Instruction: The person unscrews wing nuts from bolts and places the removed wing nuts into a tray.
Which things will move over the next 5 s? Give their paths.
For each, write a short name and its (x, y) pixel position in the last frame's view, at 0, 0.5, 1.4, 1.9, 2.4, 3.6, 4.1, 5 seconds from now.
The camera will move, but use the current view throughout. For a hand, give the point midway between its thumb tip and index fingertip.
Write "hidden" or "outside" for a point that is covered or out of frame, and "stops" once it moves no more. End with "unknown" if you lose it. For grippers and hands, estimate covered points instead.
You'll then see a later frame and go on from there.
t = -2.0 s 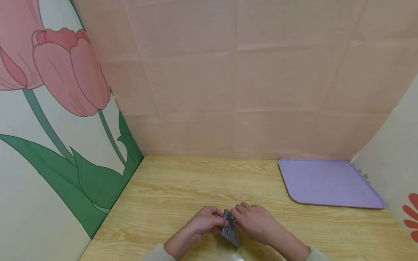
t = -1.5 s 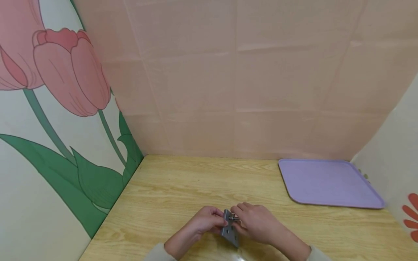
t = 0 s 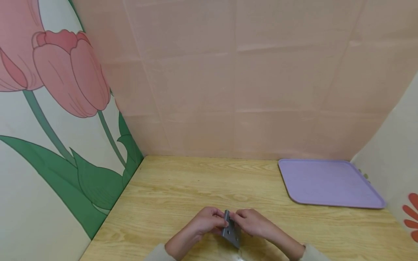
right hand: (241, 219) (241, 222) (242, 220) (244, 211) (244, 219) (244, 223) (243, 223) (243, 220)

